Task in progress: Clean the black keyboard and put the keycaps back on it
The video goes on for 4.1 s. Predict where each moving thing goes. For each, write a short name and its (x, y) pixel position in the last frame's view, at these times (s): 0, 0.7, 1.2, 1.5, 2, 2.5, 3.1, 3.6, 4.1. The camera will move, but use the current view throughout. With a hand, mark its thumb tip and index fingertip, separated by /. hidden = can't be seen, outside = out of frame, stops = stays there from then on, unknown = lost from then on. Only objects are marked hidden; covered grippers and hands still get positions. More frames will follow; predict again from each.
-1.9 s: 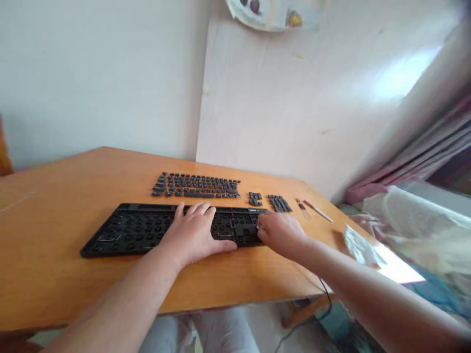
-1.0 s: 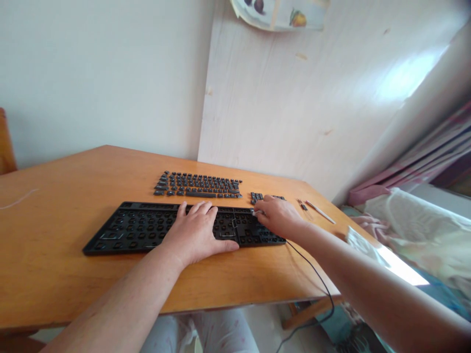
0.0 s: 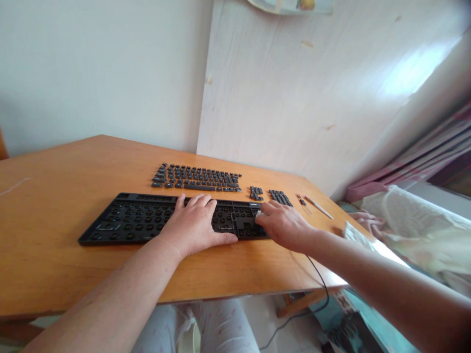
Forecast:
small crumpled dirty wipe: (259, 216) (271, 230) (280, 221) (256, 223) (264, 225) (274, 226) (262, 229) stops
left hand: (235, 238)/(219, 204) (234, 236)/(218, 203) (231, 235)/(217, 203) (232, 235)/(216, 203) (232, 236)/(217, 203) (232, 238)/(219, 201) (242, 257)/(244, 218) (241, 242)/(229, 221) (223, 217)/(224, 214)
right hand: (264, 223)/(263, 227) (274, 231)/(270, 233) (282, 215)/(278, 216) (261, 224)/(257, 224) (266, 228)/(263, 229) (274, 227)/(272, 230) (262, 231)/(258, 232) stops

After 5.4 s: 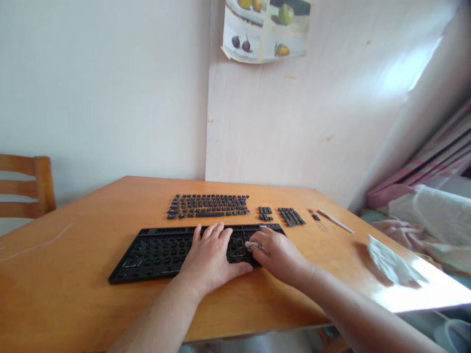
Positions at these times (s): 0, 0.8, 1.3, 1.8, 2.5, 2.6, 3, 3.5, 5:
small crumpled dirty wipe: (252, 245) (265, 223) (277, 225) (283, 239) (290, 240) (286, 236) (271, 227) (280, 241) (337, 232)
large white wipe: (392, 263) (392, 263) (392, 263) (392, 263) (392, 263) (392, 263) (392, 263) (392, 263) (380, 260)
left hand: (249, 268)/(234, 232) (248, 264)/(231, 232) (247, 263)/(231, 231) (247, 263)/(231, 231) (248, 263)/(231, 231) (248, 263)/(231, 231) (249, 263)/(232, 232) (250, 264)/(232, 232) (243, 260)/(228, 229)
right hand: (253, 246)/(252, 249) (265, 223)/(266, 225) (277, 225)/(279, 228) (288, 241)/(287, 242) (293, 242)/(297, 246) (287, 236)/(288, 239) (275, 230)/(275, 231) (283, 245)/(282, 244) (361, 225)/(356, 224)

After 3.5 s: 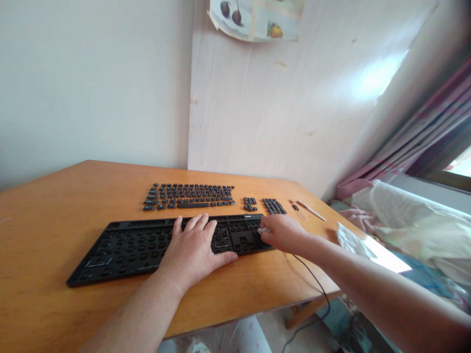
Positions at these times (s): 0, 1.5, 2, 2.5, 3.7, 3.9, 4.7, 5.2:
black keyboard base: (184, 244) (184, 244) (184, 244) (184, 244) (184, 244) (184, 244) (184, 244) (194, 245)
small crumpled dirty wipe: (263, 230) (312, 221) stops
large white wipe: (355, 243) (345, 244) (344, 240) (295, 223) (242, 248) (243, 239) (235, 245) (200, 257)
left hand: (234, 254)/(217, 223) (228, 251)/(212, 221) (228, 251)/(213, 222) (231, 253)/(214, 222) (234, 255)/(217, 225) (234, 257)/(217, 225) (139, 212)/(142, 202) (79, 222)/(111, 210)
right hand: (266, 234)/(265, 233) (333, 214)/(328, 213) (345, 237)/(340, 230) (298, 217)/(291, 210) (240, 247)/(233, 226) (241, 241)/(235, 222) (238, 247)/(228, 227) (197, 256)/(198, 230)

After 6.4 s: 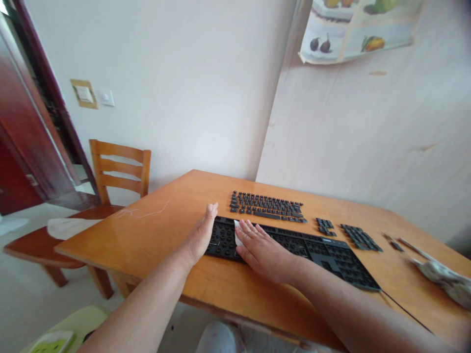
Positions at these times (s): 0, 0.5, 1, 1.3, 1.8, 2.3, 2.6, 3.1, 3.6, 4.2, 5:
black keyboard base: (280, 249) (279, 250) (279, 250) (281, 251) (282, 252) (284, 250) (285, 250) (280, 249) (276, 248) (272, 246) (291, 254)
large white wipe: (241, 235) (226, 232) (213, 233) (212, 232) (236, 240) (263, 243) (268, 241) (263, 232) (291, 238) (324, 239) (327, 301)
left hand: (208, 208)/(217, 205) (197, 203)/(213, 203) (191, 201)/(208, 202) (190, 201)/(207, 201) (220, 212)/(227, 214) (230, 219)/(233, 227) (231, 220)/(234, 228) (230, 223)/(229, 220) (230, 222)/(228, 219) (229, 223)/(226, 219) (321, 297)/(309, 255)
right hand: (239, 249)/(236, 229) (226, 244)/(222, 227) (213, 246)/(208, 229) (212, 253)/(204, 236) (233, 269)/(224, 247) (265, 274)/(253, 251) (268, 270)/(259, 247) (257, 259)/(250, 237) (294, 262)/(279, 244) (337, 233)/(317, 234) (352, 281)/(330, 287)

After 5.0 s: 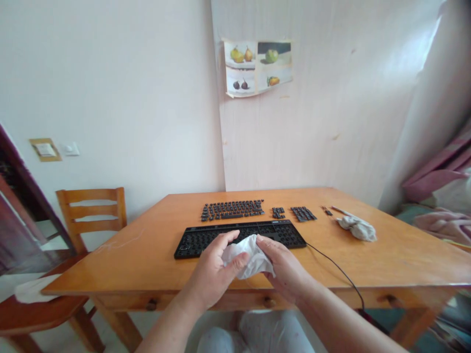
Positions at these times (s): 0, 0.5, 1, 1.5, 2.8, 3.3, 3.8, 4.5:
large white wipe: (248, 257) (246, 271) (240, 279) (249, 278) (234, 264) (230, 270) (236, 276) (236, 273)
thin white thread: hidden hidden (193, 331) (146, 315) hidden hidden (99, 269) (99, 269)
left hand: (242, 256)/(240, 234) (246, 274)/(247, 271) (183, 270)/(189, 264) (141, 281)/(133, 304) unknown
right hand: (258, 239)/(251, 249) (258, 258)/(240, 263) (265, 255)/(248, 263) (269, 254)/(258, 261) (249, 244)/(243, 252) (249, 246)/(242, 254) (255, 248)/(244, 257) (249, 276)/(242, 257)

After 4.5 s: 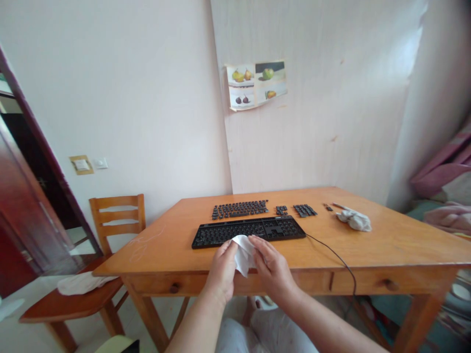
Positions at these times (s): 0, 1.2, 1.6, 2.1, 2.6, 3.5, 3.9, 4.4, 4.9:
large white wipe: (244, 253) (281, 251) (280, 226) (275, 227) (274, 225) (278, 227) (285, 221) (268, 219) (268, 219)
left hand: (241, 241)/(244, 241) (206, 229)/(206, 229) (203, 233)/(200, 233) (210, 235)/(201, 234) (201, 229)/(198, 236) (191, 226)/(194, 236) (189, 228)/(191, 234) stops
right hand: (254, 255)/(248, 241) (289, 254)/(283, 253) (286, 227)/(282, 225) (279, 228)/(279, 232) (279, 228)/(277, 229) (282, 229)/(281, 228) (288, 222)/(286, 222) (273, 222)/(270, 222) (271, 223)/(269, 222)

